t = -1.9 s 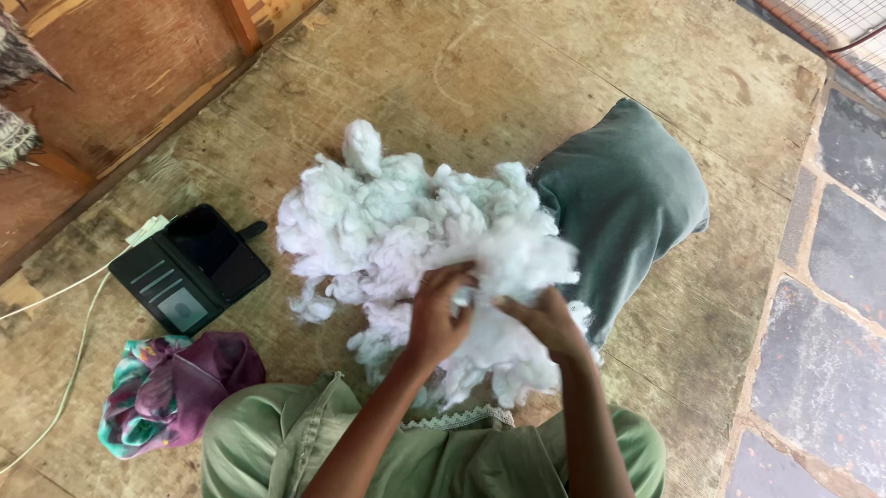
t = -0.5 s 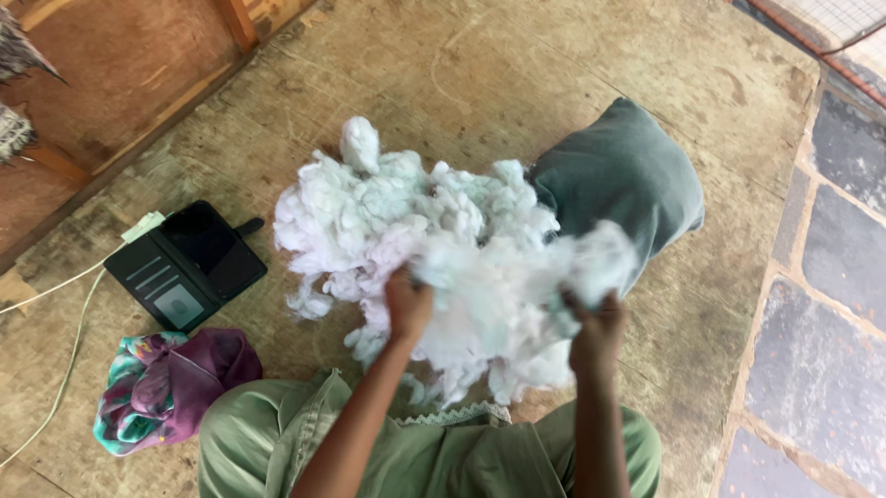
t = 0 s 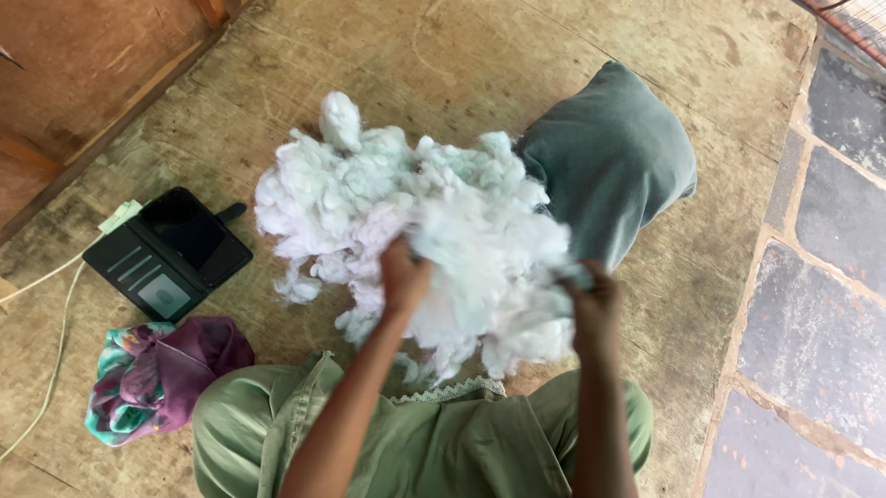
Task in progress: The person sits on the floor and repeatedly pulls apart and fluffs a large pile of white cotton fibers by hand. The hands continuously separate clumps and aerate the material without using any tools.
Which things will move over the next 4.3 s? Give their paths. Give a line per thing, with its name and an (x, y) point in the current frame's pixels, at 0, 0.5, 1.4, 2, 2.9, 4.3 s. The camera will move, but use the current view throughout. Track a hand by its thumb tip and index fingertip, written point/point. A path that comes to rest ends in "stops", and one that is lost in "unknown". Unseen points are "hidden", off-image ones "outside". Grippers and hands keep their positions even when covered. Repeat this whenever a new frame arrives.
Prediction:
white cotton fiber pile: (426, 242) (430, 243) (442, 239) (440, 244) (433, 211) (407, 230)
left hand: (435, 240)/(431, 226) (413, 265)/(417, 231) (519, 345)/(512, 299) (452, 328)/(379, 285) (433, 256)/(409, 201) (418, 317)/(408, 277)
right hand: (560, 275)/(559, 270) (564, 271)/(567, 269) (496, 287)/(519, 243) (491, 179)/(524, 122) (538, 197)/(545, 158) (511, 330)/(545, 289)

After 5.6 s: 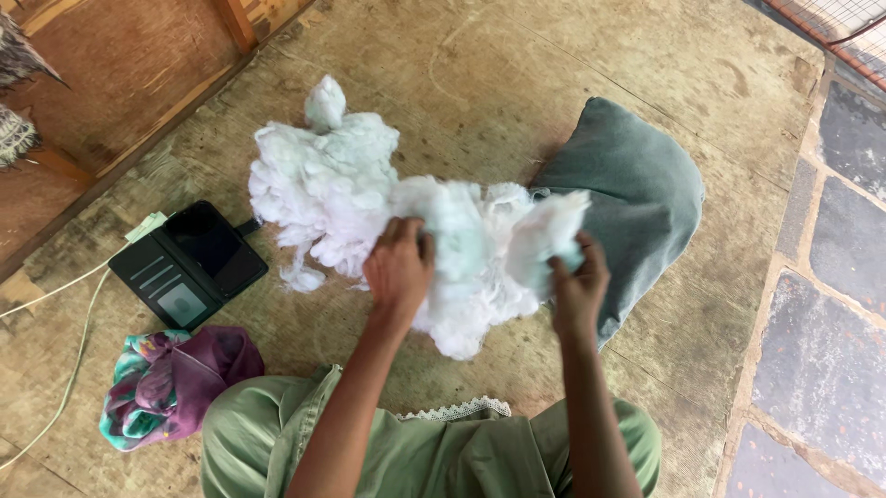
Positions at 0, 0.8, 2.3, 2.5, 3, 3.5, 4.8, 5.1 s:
white cotton fiber pile: (422, 235) (401, 232) (413, 224) (407, 225) (406, 228) (404, 228) (400, 229) (396, 229)
left hand: (427, 238)/(419, 232) (489, 243)/(479, 235) (465, 246)/(461, 246) (478, 252)/(480, 253) (488, 254)/(483, 249) (477, 253)/(480, 241) (474, 273)/(470, 242) (472, 231)/(472, 226)
right hand: (553, 262)/(567, 236) (506, 265)/(508, 249) (540, 235)/(548, 220) (498, 272)/(501, 235) (549, 217)/(537, 217) (505, 241)/(510, 227) (502, 236)/(493, 225) (517, 222)/(508, 203)

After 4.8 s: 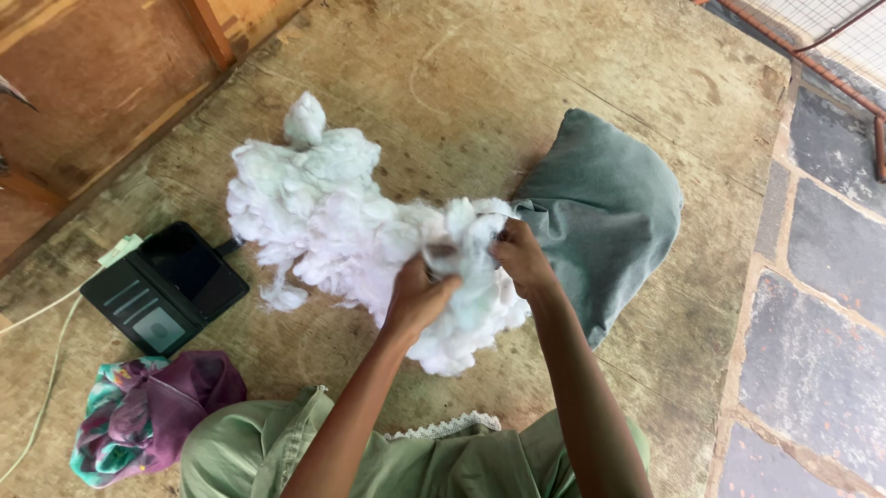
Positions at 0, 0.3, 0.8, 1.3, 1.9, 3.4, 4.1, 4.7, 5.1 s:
left hand: (459, 284)/(455, 252) (456, 242)/(455, 237) (465, 233)/(459, 230) (470, 242)/(466, 225) (454, 233)/(452, 213) (432, 248)/(439, 209) (457, 250)/(458, 224) (451, 276)/(443, 230) (446, 288)/(429, 240)
right hand: (486, 246)/(478, 235) (500, 231)/(491, 213) (513, 243)/(501, 222) (506, 228)/(500, 217) (529, 236)/(514, 216) (516, 232)/(522, 209) (584, 233)/(590, 223) (518, 272)/(512, 265) (525, 257)/(521, 252)

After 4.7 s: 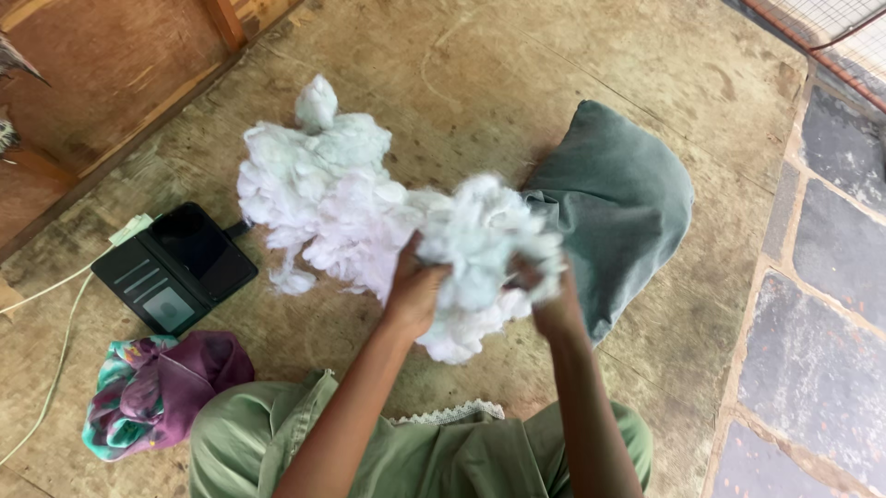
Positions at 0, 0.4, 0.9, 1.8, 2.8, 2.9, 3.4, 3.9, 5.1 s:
left hand: (456, 266)/(450, 219) (452, 277)/(436, 229) (464, 301)/(455, 243) (463, 277)/(456, 251) (456, 311)/(443, 273) (458, 302)/(428, 260) (469, 315)/(450, 279) (485, 292)/(478, 265) (479, 267)/(478, 257)
right hand: (524, 264)/(518, 256) (530, 249)/(527, 244) (534, 267)/(541, 240) (480, 304)/(484, 301) (514, 258)/(533, 235) (510, 276)/(527, 252) (545, 232)/(551, 223) (539, 253)/(529, 241) (510, 293)/(526, 269)

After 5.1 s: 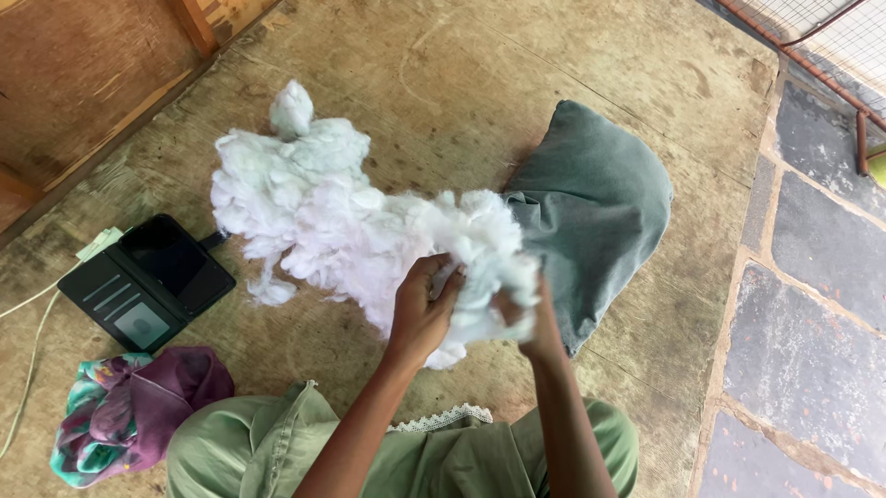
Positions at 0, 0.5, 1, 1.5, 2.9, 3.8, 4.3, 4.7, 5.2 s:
white cotton fiber pile: (388, 238) (400, 238) (390, 233) (396, 234) (416, 251) (383, 232) (375, 234) stops
left hand: (463, 269)/(462, 258) (390, 246)/(395, 252) (465, 290)/(456, 297) (453, 294)/(443, 287) (413, 205)/(404, 194) (480, 279)/(460, 239) (434, 213)/(418, 188) (448, 224)/(437, 217) (446, 230)/(441, 205)
right hand: (496, 294)/(512, 269) (553, 269)/(547, 271) (546, 235)/(521, 232) (534, 260)/(522, 249) (524, 317)/(526, 310) (481, 295)/(475, 274) (501, 274)/(522, 237) (478, 265)/(482, 265) (482, 241)/(498, 231)

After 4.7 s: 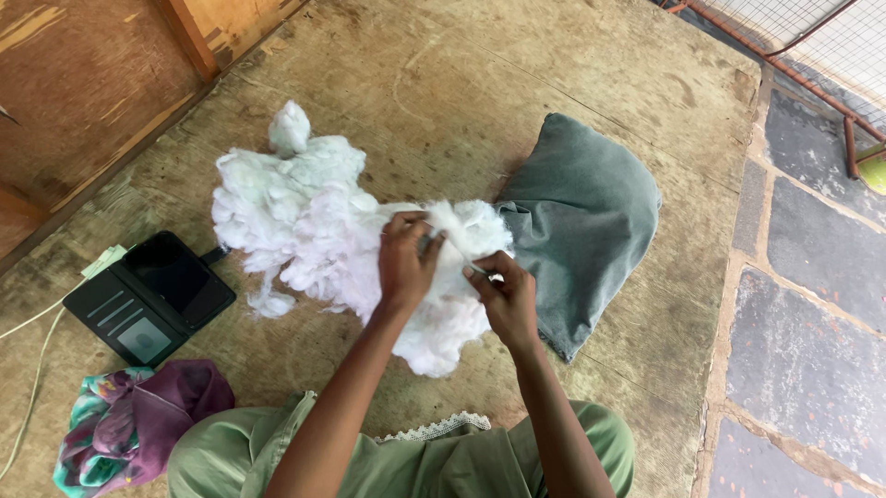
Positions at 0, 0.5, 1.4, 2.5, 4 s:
white cotton fiber pile: (367, 249) (368, 243) (373, 245) (380, 236) (373, 240)
left hand: (441, 236)/(431, 230) (439, 241)/(434, 218) (475, 207)/(474, 203) (424, 260)/(412, 225) (429, 252)/(421, 231)
right hand: (470, 274)/(474, 274) (472, 250)/(487, 240) (489, 231)/(496, 200) (484, 319)/(484, 305) (537, 275)/(524, 269)

